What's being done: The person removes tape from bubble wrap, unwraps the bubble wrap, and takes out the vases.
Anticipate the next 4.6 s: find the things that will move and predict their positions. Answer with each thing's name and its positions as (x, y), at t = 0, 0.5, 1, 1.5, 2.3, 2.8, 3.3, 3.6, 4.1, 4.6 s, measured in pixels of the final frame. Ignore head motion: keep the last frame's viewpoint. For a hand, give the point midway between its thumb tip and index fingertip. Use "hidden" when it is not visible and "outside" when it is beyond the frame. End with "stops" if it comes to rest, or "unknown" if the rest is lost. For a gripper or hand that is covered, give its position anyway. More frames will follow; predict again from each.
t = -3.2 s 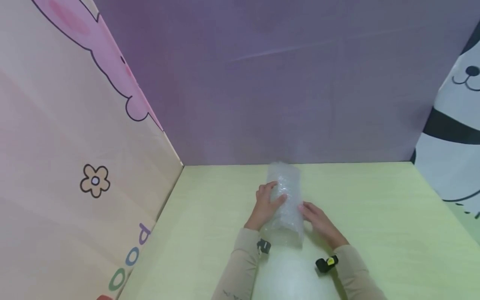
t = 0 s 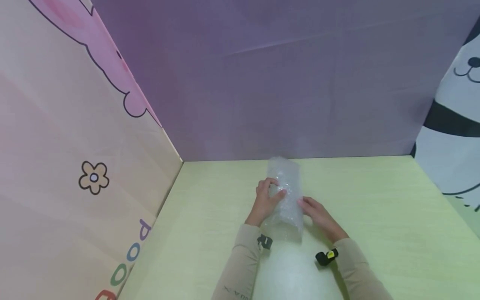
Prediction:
clear bubble wrap sheet: (284, 197) (285, 197) (285, 197) (285, 197) (286, 197) (286, 197) (287, 197) (289, 198) (293, 197) (297, 197)
left hand: (283, 187) (284, 187) (285, 187) (285, 190) (282, 189) (288, 194) stops

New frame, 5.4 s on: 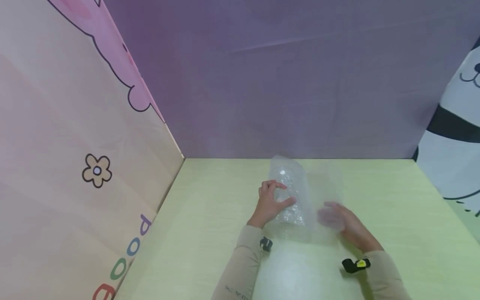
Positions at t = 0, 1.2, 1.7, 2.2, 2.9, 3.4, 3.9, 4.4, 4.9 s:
right hand: (330, 204) (346, 212) (358, 203) (335, 194) (313, 196) (309, 201) stops

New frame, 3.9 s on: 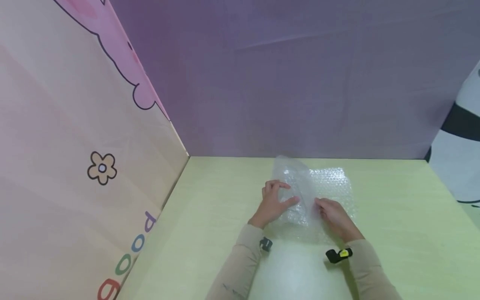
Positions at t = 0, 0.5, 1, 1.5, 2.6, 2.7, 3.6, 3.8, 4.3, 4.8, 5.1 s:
left hand: (295, 193) (292, 192) (290, 189) (288, 190) (284, 191) (284, 192) (303, 210) (299, 205) (288, 196) (279, 194) (271, 190)

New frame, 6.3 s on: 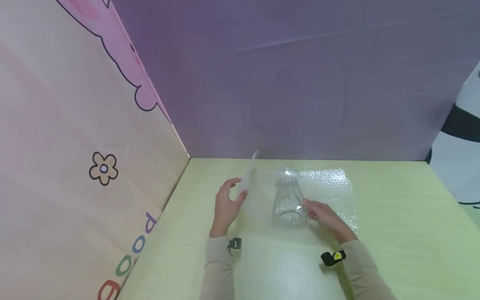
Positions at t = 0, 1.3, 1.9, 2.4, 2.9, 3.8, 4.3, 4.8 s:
clear bubble wrap sheet: (294, 201) (288, 201) (285, 202) stops
left hand: (245, 185) (221, 190) (218, 196) (225, 196) (255, 191) (269, 198) stops

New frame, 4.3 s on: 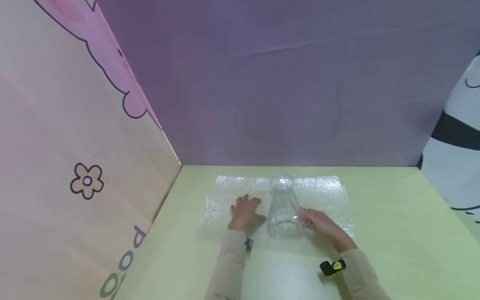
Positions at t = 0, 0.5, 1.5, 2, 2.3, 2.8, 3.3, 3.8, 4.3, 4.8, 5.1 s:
clear glass vase: (284, 208) (285, 207) (286, 208) (288, 208) (289, 207) (290, 208) (289, 206) (291, 200) (294, 194) (299, 190) (301, 188)
right hand: (304, 215) (303, 209) (291, 204) (293, 205) (295, 206) (295, 206) (295, 207) (297, 204) (299, 200) (302, 196) (305, 195)

